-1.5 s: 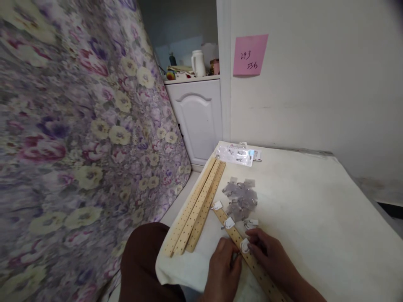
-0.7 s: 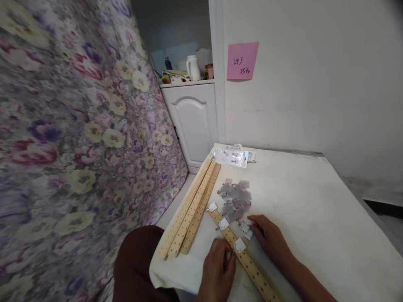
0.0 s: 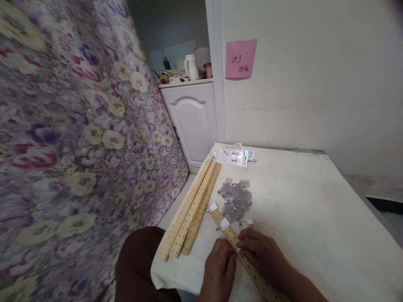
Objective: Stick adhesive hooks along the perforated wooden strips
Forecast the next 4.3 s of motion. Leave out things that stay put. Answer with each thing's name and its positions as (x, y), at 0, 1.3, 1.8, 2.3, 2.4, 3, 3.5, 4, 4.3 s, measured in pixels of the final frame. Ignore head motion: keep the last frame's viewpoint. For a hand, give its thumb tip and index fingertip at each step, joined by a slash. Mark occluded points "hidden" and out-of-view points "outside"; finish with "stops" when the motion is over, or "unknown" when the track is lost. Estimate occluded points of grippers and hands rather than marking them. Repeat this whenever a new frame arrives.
perforated wooden strip: (242, 255) (243, 255) (252, 264) (252, 264) (252, 264) (254, 269) stops
white adhesive hook: hidden (249, 231) (257, 234) (268, 288) (267, 282) (261, 276) stops
left hand: (234, 253)/(236, 259) (231, 255)/(235, 256) (227, 256)/(230, 258) (264, 292)/(254, 285) (261, 288)/(254, 286) (252, 286)/(258, 287) (255, 289)/(260, 291) stops
right hand: (244, 249)/(236, 252) (254, 222)/(249, 222) (263, 235)/(257, 232) (277, 282)/(265, 280) (277, 282)/(265, 278) (269, 276)/(263, 276) (270, 280)/(261, 270) stops

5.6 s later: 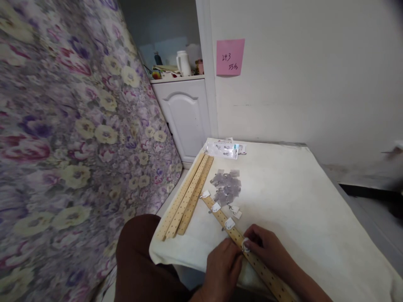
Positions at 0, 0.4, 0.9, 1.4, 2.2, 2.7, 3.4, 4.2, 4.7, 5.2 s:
perforated wooden strip: (241, 244) (241, 244) (242, 245) (241, 245) (233, 237) (234, 239) (252, 250) (252, 250) (266, 266) (267, 265)
white adhesive hook: (237, 214) (237, 214) (237, 214) (237, 214) (235, 209) (245, 207) (261, 262) (268, 278) (270, 276) (273, 276)
left hand: (241, 256)/(245, 257) (241, 256)/(245, 256) (238, 258)/(242, 259) (237, 258)/(242, 259) (231, 255)/(239, 257) (231, 255)/(238, 256) (266, 267)/(263, 261) (267, 287)/(255, 281) (272, 295)/(261, 288) (273, 295)/(265, 287)
right hand: (247, 243)/(247, 242) (247, 243)/(247, 241) (246, 243)/(247, 241) (251, 230)/(250, 232) (239, 212)/(236, 207) (248, 203)/(251, 215) (269, 269)/(263, 271) (273, 285)/(274, 283) (280, 280)/(273, 271) (279, 276)/(273, 271)

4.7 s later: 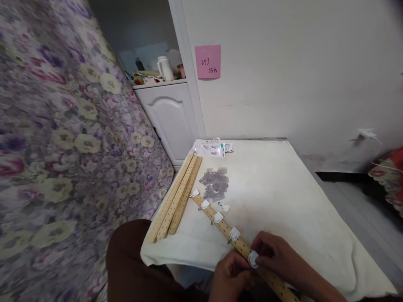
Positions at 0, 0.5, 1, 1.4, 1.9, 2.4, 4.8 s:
perforated wooden strip: (240, 246) (240, 245) (240, 245) (240, 244) (240, 245) (240, 245) (234, 238)
left hand: (254, 275)/(246, 272) (256, 275)/(249, 270) (256, 276)/(249, 271) (255, 276)/(249, 271) (255, 276)/(250, 271) (257, 277)/(249, 270) (236, 269)/(230, 272)
right hand: (262, 262)/(256, 255) (262, 259)/(256, 255) (262, 258)/(256, 254) (260, 255)/(256, 255) (260, 254)/(257, 254) (258, 254)/(254, 251) (229, 210)/(229, 209)

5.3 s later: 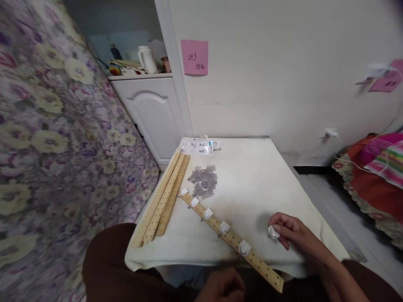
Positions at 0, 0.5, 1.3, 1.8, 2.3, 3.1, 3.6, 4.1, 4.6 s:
white adhesive hook: (273, 232) (274, 270) (274, 275) stops
left hand: (243, 299)/(244, 297) outside/(276, 298) outside/(280, 294) (270, 274)/(280, 285) (272, 273)/(280, 283) (273, 273)/(279, 280) (273, 275)/(280, 281) (270, 272)/(278, 284) (271, 278)/(279, 289)
right hand: (272, 227)/(269, 230) (271, 261)/(269, 263) (270, 262)/(270, 266) (269, 263)/(269, 266) (269, 266)/(270, 267) (272, 263)/(274, 266) (269, 267)/(276, 268) (273, 255)/(277, 269) (271, 261)/(275, 270)

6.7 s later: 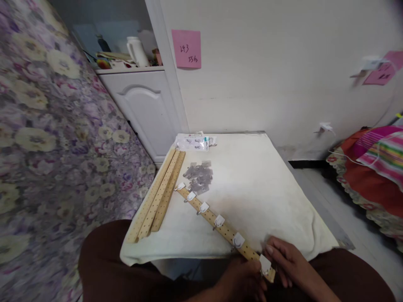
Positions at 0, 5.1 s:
perforated wooden strip: (224, 230) (278, 171)
right hand: (265, 246)/(271, 260) (273, 145)/(276, 145)

